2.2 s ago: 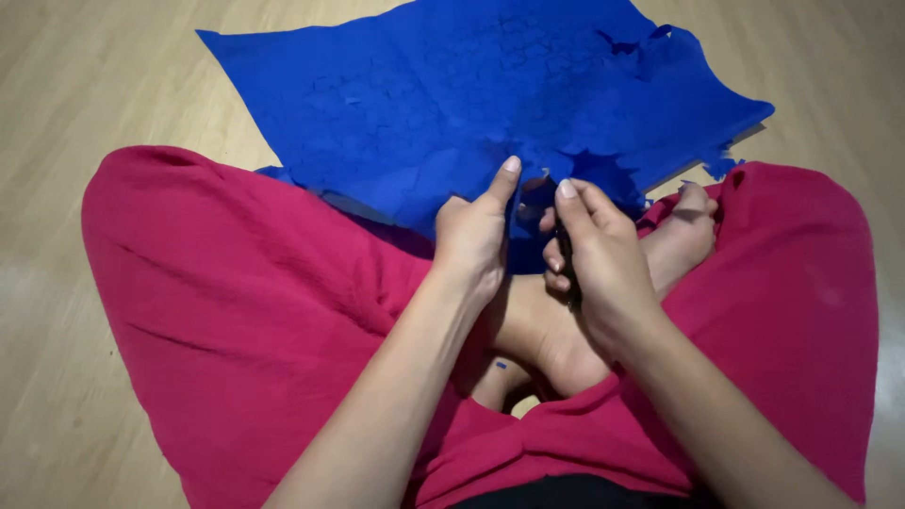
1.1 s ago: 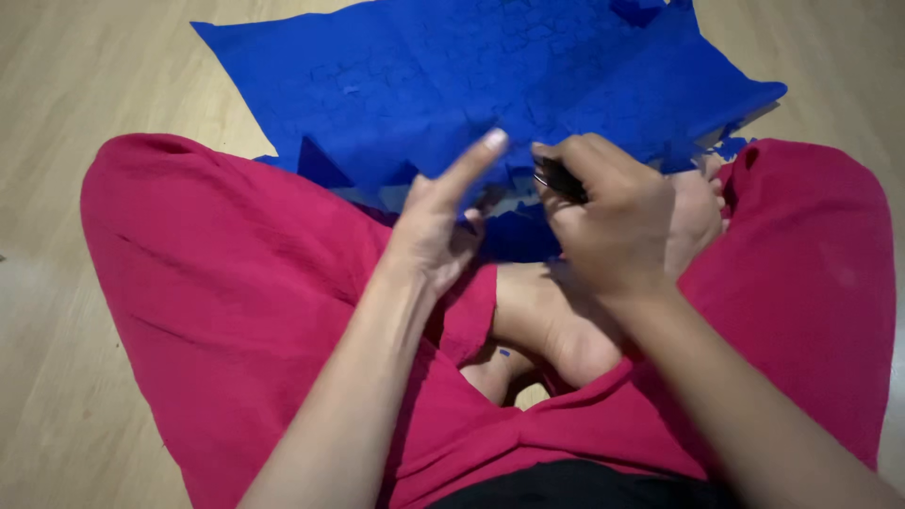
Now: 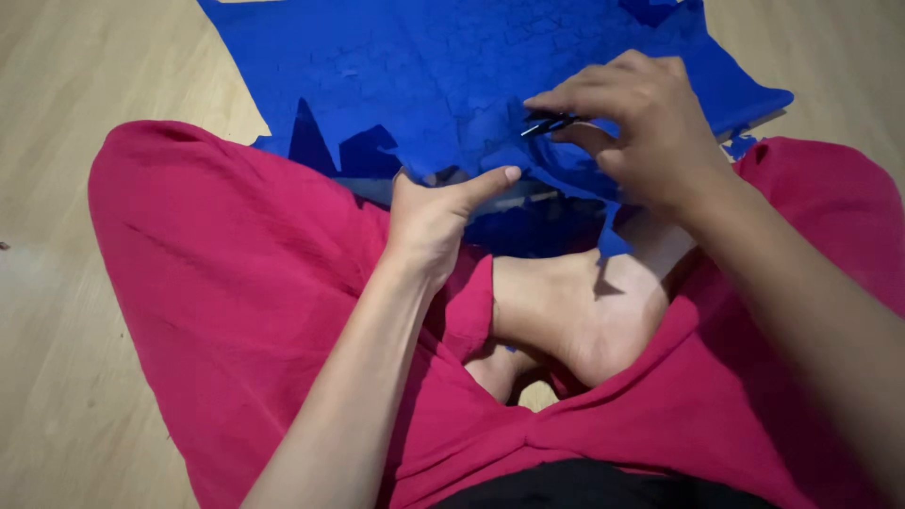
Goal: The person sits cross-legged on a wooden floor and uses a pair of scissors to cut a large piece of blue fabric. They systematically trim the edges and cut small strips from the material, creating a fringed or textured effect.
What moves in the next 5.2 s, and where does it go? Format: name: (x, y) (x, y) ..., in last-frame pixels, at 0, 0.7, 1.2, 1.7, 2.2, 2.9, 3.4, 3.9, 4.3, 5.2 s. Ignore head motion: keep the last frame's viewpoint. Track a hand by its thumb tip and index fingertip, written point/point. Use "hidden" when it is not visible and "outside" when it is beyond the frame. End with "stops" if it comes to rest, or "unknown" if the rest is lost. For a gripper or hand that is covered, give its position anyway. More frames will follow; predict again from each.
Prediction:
large blue fabric sheet: (474, 82) (472, 87) (471, 84) (473, 81) (474, 83) (480, 77) (487, 82) (483, 85) (487, 77) (485, 97)
small black scissors: (559, 122) (532, 139) (535, 142) (544, 135) (545, 143) (535, 142) (568, 168) (610, 160) (634, 181) (613, 186)
left hand: (517, 169)/(489, 130) (512, 164)/(483, 116) (518, 170)/(492, 110) (522, 174)/(497, 115) (525, 184)/(502, 125) (537, 184)/(512, 120) (512, 139)/(504, 143) (461, 137)/(464, 148) (367, 119)/(417, 99) (546, 169)/(520, 159)
right hand: (558, 134)/(528, 105) (551, 138)/(510, 116) (539, 131)/(503, 122) (536, 131)/(501, 130) (535, 134)/(497, 141) (553, 152)/(529, 101) (514, 179)/(530, 175) (542, 172)/(581, 116) (625, 178)/(598, 144) (560, 170)/(590, 143)

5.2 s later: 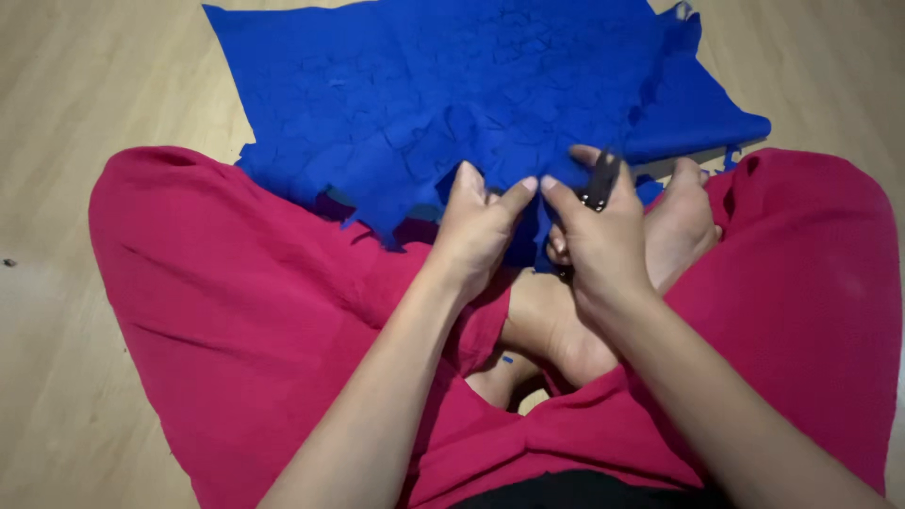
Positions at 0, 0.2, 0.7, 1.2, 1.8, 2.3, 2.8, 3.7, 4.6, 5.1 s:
small black scissors: (597, 195) (585, 188) (570, 211) (588, 213) (549, 216) (575, 197) (590, 177) (601, 173) (578, 219) (570, 216)
left hand: (532, 177)/(508, 166) (534, 148)/(516, 175) (516, 129)/(497, 161) (564, 123)/(531, 143) (565, 122)/(534, 150) (570, 142)/(543, 169) (587, 136)/(563, 159) (593, 145)/(569, 160) (528, 133)/(504, 119) (528, 141)/(504, 119)
right hand: (547, 179)/(575, 153) (549, 185)/(548, 156) (592, 166)/(578, 149) (624, 147)/(577, 159) (560, 183)/(533, 205) (587, 171)/(556, 179) (587, 185)/(566, 172) (610, 184)/(589, 165) (581, 163)/(555, 181) (565, 175)/(544, 175)

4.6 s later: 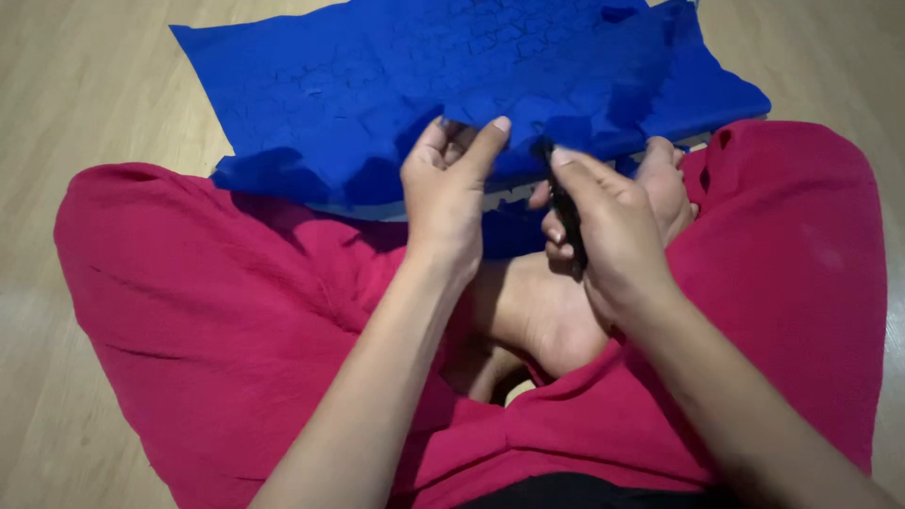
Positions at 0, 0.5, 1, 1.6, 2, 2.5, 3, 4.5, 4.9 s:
small black scissors: (564, 206) (556, 204) (552, 203) (554, 206) (553, 216) (550, 220) (552, 222) (538, 231) (583, 168)
left hand: (506, 123)/(482, 111) (506, 131)/(482, 110) (503, 142)/(477, 119) (489, 148)/(472, 123) (472, 167)/(459, 138) (471, 180)/(466, 147) (474, 180)/(465, 148) (475, 132)/(437, 149) (512, 131)/(493, 136)
right hand: (561, 147)/(537, 169) (545, 161)/(525, 164) (540, 164)/(524, 157) (536, 160)/(516, 180) (523, 177)/(505, 184) (524, 187)/(505, 191) (523, 187)/(502, 189) (487, 205)/(501, 222) (524, 157)/(540, 161)

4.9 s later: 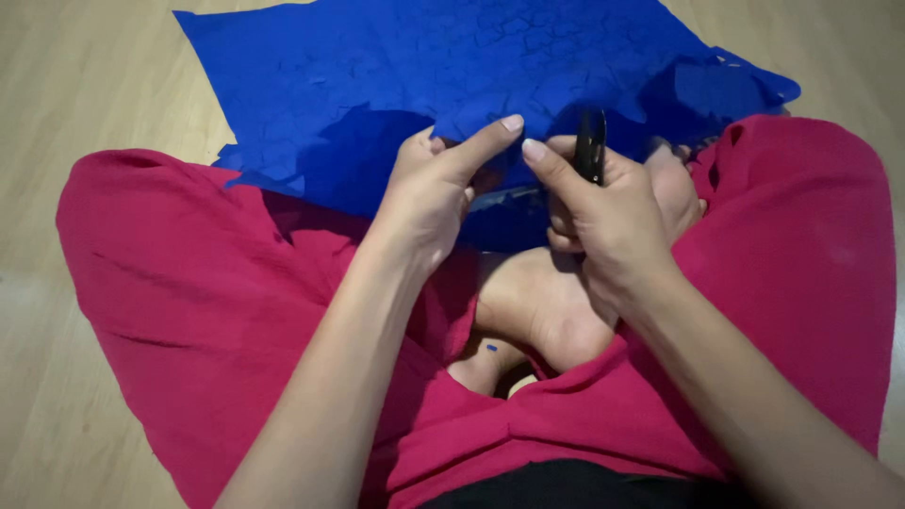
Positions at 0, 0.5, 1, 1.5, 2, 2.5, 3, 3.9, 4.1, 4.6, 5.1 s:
small black scissors: (590, 163) (591, 181) (550, 220) (562, 217) (565, 213) (560, 219) (561, 209) (571, 218) (570, 223) (564, 227) (562, 224)
left hand: (518, 124)/(499, 129) (501, 113)/(486, 123) (544, 124)/(499, 128) (556, 142)/(518, 148) (565, 145)/(523, 152) (549, 152)/(513, 154) (528, 143)/(470, 135) (509, 170)/(439, 157) (507, 174)/(466, 157) (499, 174)/(475, 162) (498, 175)/(457, 160)
right hand: (530, 150)/(546, 154) (541, 158)/(542, 157) (551, 180)/(551, 182) (580, 160)/(567, 183) (585, 162)/(567, 173) (573, 167)/(560, 185) (566, 163)/(544, 182) (545, 173)/(518, 199) (543, 177)/(521, 205) (535, 181)/(507, 211) (532, 173)/(505, 208)

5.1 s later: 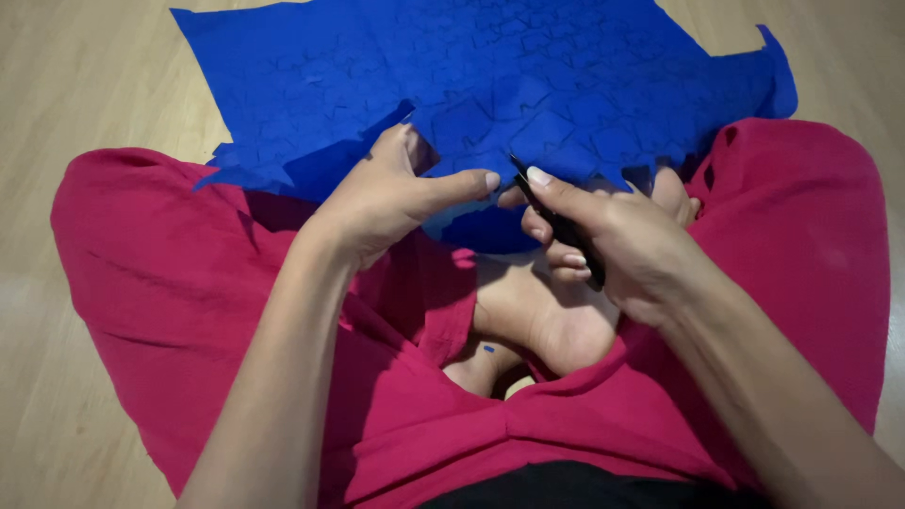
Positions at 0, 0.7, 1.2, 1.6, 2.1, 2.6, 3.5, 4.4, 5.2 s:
small black scissors: (559, 223) (556, 229) (556, 228) (556, 230) (584, 244) (512, 138) (497, 136) (505, 133) (498, 150)
left hand: (495, 175)/(455, 160) (508, 189)/(497, 166) (499, 194)/(474, 189) (503, 195)/(482, 180) (448, 147)/(437, 145) (456, 164)/(421, 135) (475, 175)/(471, 143) (483, 178)/(467, 156) (492, 197)/(497, 178)
right hand: (530, 172)/(502, 207) (521, 176)/(521, 211) (521, 179)/(532, 220) (520, 183)/(535, 215) (538, 202)/(496, 202) (505, 155)/(481, 115) (501, 147)/(473, 116) (504, 138)/(474, 125) (501, 144)/(464, 148)

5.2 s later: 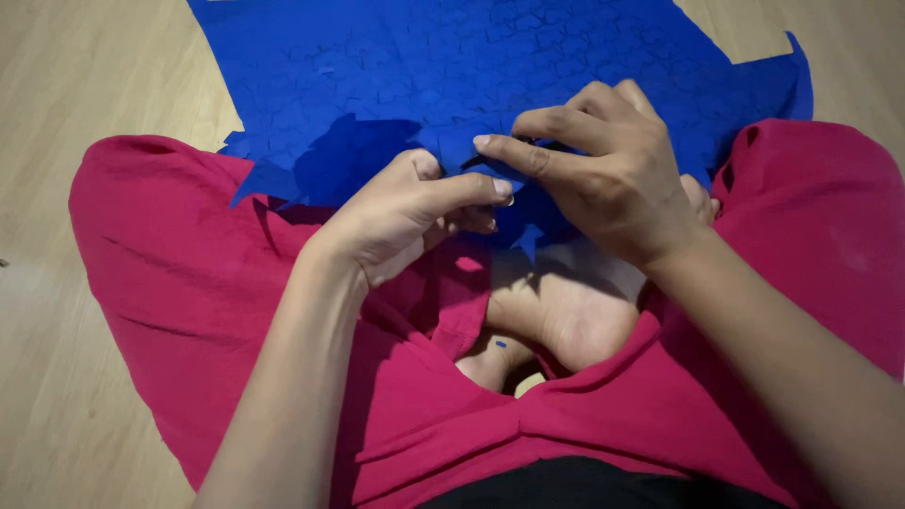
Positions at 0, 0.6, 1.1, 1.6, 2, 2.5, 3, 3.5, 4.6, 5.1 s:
large blue fabric sheet: (481, 85) (481, 82) (486, 81) (484, 80) (484, 80) (484, 80) (488, 74) (471, 64) (490, 74) (488, 68)
small black scissors: (516, 147) (531, 137) (603, 137) (541, 200) (538, 199) (530, 188) (531, 183) (539, 173) (651, 140) (620, 150)
left hand: (508, 195)/(513, 176) (511, 184)/(498, 162) (505, 157)/(509, 164) (472, 127)/(480, 153) (475, 118)/(483, 158) (487, 123)/(492, 161) (496, 125)/(502, 161) (512, 123)/(521, 151) (473, 99)/(487, 129) (468, 79)/(472, 98)
right hand: (519, 141)/(482, 144) (536, 152)/(521, 105) (558, 123)/(568, 138) (535, 177)/(509, 173) (530, 152)/(541, 212) (527, 149)/(530, 203) (528, 147)/(518, 186) (537, 138)/(520, 197) (603, 121)/(625, 154) (591, 100)/(530, 139)

